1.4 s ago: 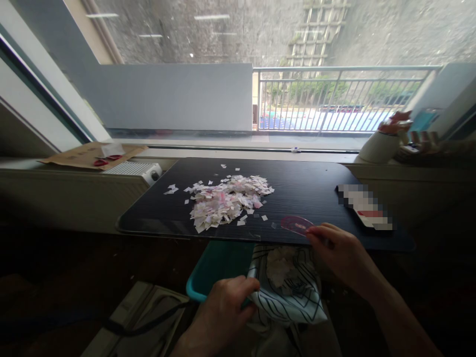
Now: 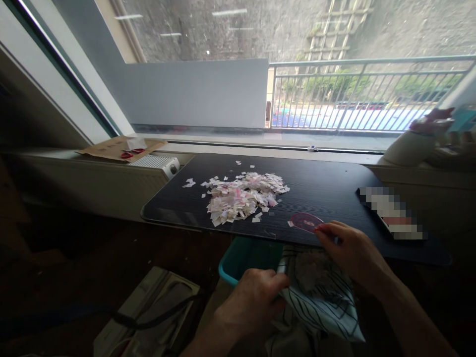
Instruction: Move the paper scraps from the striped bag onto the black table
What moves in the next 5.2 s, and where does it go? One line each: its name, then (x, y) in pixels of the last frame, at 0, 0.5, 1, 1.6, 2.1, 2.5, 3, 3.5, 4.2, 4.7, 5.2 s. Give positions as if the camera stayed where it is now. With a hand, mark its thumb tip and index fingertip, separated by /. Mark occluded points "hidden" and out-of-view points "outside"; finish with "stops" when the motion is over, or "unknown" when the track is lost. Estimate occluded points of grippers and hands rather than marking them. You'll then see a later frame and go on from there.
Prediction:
pink transparent protractor: (306, 222) (318, 234) (284, 219) (275, 223) (301, 231) (273, 208) (309, 232) (310, 220) (312, 231) (296, 234) (235, 222)
striped bag: (316, 291) (298, 280) (295, 283) (286, 277) (280, 273) (281, 273) (282, 273) (281, 272) (283, 276) (286, 278) (250, 275)
left hand: (280, 302)/(287, 292) (261, 290)/(272, 282) (254, 297)/(267, 287) (249, 294)/(260, 282) (245, 289)/(256, 280) (242, 291)/(255, 281) (246, 288)/(257, 280) (247, 286)/(257, 279) (249, 288)/(258, 283) (250, 294)/(261, 288) (214, 296)/(227, 285)
right hand: (316, 232)/(315, 235) (334, 246)/(334, 251) (296, 228)/(294, 233) (287, 229)/(291, 239) (312, 238)/(318, 248) (283, 215)/(285, 223) (319, 240)/(322, 249) (322, 233)/(320, 238) (325, 244)/(322, 247) (311, 243)/(309, 248) (248, 227)/(246, 232)

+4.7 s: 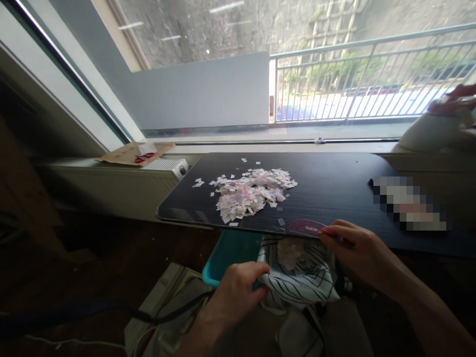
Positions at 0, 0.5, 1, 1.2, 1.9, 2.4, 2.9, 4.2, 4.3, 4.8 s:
pink transparent protractor: (306, 228) (245, 217) (262, 230) (297, 222) (305, 202) (302, 207) (297, 210) (286, 215) (293, 203) (286, 205)
striped bag: (297, 271) (261, 269) (262, 276) (300, 283) (302, 278) (319, 289) (329, 284) (313, 275) (313, 277) (316, 277)
left hand: (263, 286)/(273, 280) (228, 288)/(240, 278) (230, 292)/(239, 287) (265, 298)/(273, 291) (275, 292)/(278, 279) (290, 301)/(285, 283) (312, 301)/(302, 279) (297, 291)/(292, 274) stops
right hand: (322, 236)/(320, 241) (257, 222)/(256, 227) (276, 233)/(276, 239) (311, 237)/(306, 231) (314, 204)/(312, 206) (313, 207)/(311, 208) (308, 213)/(304, 214) (297, 216)/(296, 220) (303, 208)/(300, 211) (297, 210)/(296, 211)

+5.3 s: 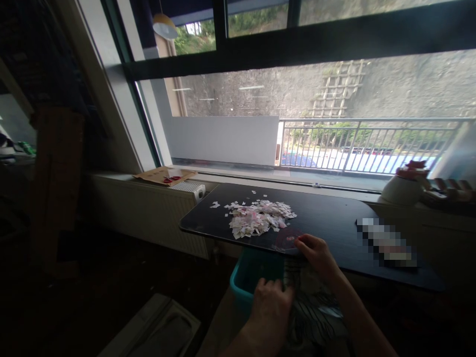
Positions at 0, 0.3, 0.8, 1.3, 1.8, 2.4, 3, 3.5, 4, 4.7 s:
pink transparent protractor: (288, 239) (286, 238) (294, 228) (287, 223) (289, 227) (298, 233) (307, 239) (315, 251) stops
teal plastic tub: (257, 274) (257, 274) (257, 274) (248, 271) (247, 272) (237, 273) (233, 271) (250, 275) (254, 279) (254, 279)
striped bag: (311, 302) (311, 302) (311, 302) (306, 300) (302, 303) (293, 302) (292, 297) (309, 304) stops
left hand: (287, 303)/(290, 301) (287, 301)/(292, 301) (287, 307)/(287, 299) (268, 318)/(274, 308) (266, 320)/(272, 311) (255, 322)/(263, 316) (262, 310)/(266, 306) (276, 320)/(282, 314) (265, 320)/(275, 285) (253, 330)/(260, 309)
right hand: (295, 240)/(295, 246) (294, 240)/(294, 247) (302, 232)/(300, 237) (296, 229)/(294, 229) (298, 232)/(296, 234) (304, 237)/(304, 242) (315, 249)/(311, 249) (324, 258)/(321, 258) (322, 260)/(319, 260) (320, 253)/(320, 259)

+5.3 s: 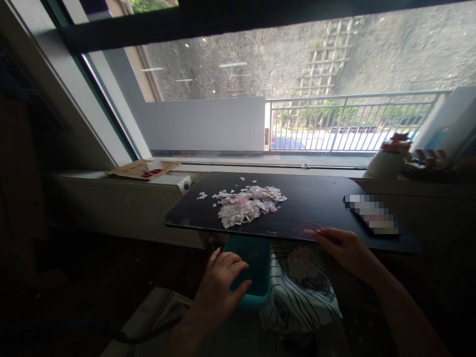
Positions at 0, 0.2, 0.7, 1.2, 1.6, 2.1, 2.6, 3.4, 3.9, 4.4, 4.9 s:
pink transparent protractor: (306, 231) (301, 205) (297, 207) (297, 208) (298, 206) (300, 207) (299, 207) (300, 208) (298, 211) (299, 209) (300, 206)
left hand: (246, 279)/(249, 269) (235, 225)/(237, 220) (255, 199)/(254, 196) unknown
right hand: (315, 236)/(314, 238) (307, 212)/(306, 214) (303, 212)/(302, 212) (304, 211)/(302, 212) (304, 211)/(303, 212) (305, 212)/(303, 213) (305, 212)/(304, 213) (305, 214)/(304, 214) (305, 216)/(303, 217) (306, 214)/(304, 215) (306, 211)/(304, 212)

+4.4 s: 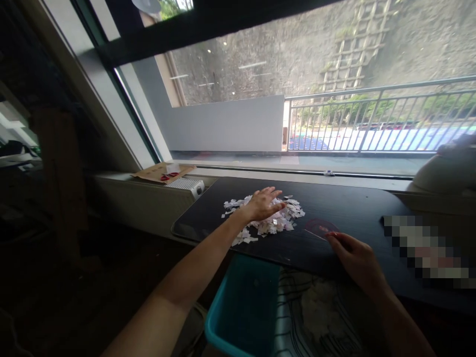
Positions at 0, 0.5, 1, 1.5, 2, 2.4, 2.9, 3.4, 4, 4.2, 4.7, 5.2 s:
pink transparent protractor: (321, 229) (321, 227) (308, 230) (272, 233) (304, 237) (299, 238) (301, 241) (326, 265) (295, 244) (290, 248) (288, 246) (279, 257)
teal plastic tub: (245, 307) (245, 307) (245, 307) (245, 307) (245, 307) (232, 292) (225, 292) (228, 292) (248, 291) stops
striped bag: (320, 317) (320, 317) (320, 317) (320, 317) (320, 317) (301, 310) (294, 311) (298, 318) (320, 330) (320, 332) (314, 340) (314, 340)
left hand: (283, 207)/(282, 196) outside/(292, 324) (242, 281)/(247, 269) (232, 301)/(235, 290) outside/(295, 331) (265, 342)/(269, 327) (255, 345)/(260, 333) (258, 347)/(262, 339) (280, 355)/(280, 340) outside/(282, 339) outside/(286, 336) outside/(287, 336)
right hand: (329, 238)/(327, 236) (329, 234)/(326, 233) (316, 237)/(314, 235) (280, 239)/(281, 243) (311, 244)/(310, 245) (308, 245)/(306, 245) (313, 247)/(311, 249) (337, 272)/(334, 274) (304, 251)/(302, 249) (300, 257)/(298, 254) (297, 255)/(296, 253) (289, 262)/(288, 263)

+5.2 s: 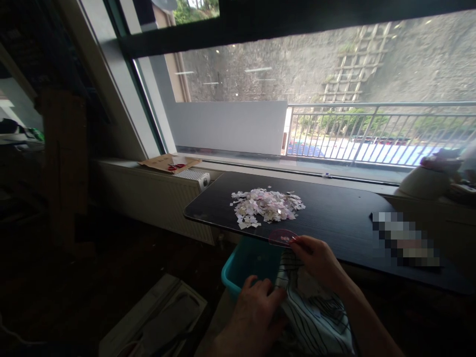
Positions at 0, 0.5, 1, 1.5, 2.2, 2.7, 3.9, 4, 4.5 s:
pink transparent protractor: (283, 238) (272, 224) (279, 223) (280, 232) (308, 221) (317, 228) stops
teal plastic tub: (253, 265) (253, 265) (253, 265) (253, 265) (253, 265) (254, 271) (227, 264) (227, 260) (209, 270)
striped bag: (312, 296) (312, 296) (312, 296) (312, 296) (312, 296) (312, 296) (293, 296) (290, 295) (289, 295)
left hand: (285, 324)/(287, 301) (286, 327)/(287, 302) (286, 328)/(288, 304) (285, 329)/(288, 305) (287, 332)/(289, 301) (228, 300)/(237, 294) (206, 291)/(213, 294) (206, 289)/(213, 292) (175, 306)/(183, 312)
right hand: (292, 242)/(289, 245) (280, 227)/(279, 230) (285, 228)/(285, 233) (288, 235)/(287, 240) (313, 225)/(314, 229) (327, 226)/(328, 222) (318, 321)/(312, 327) (311, 321)/(309, 328) (316, 335)/(310, 332)

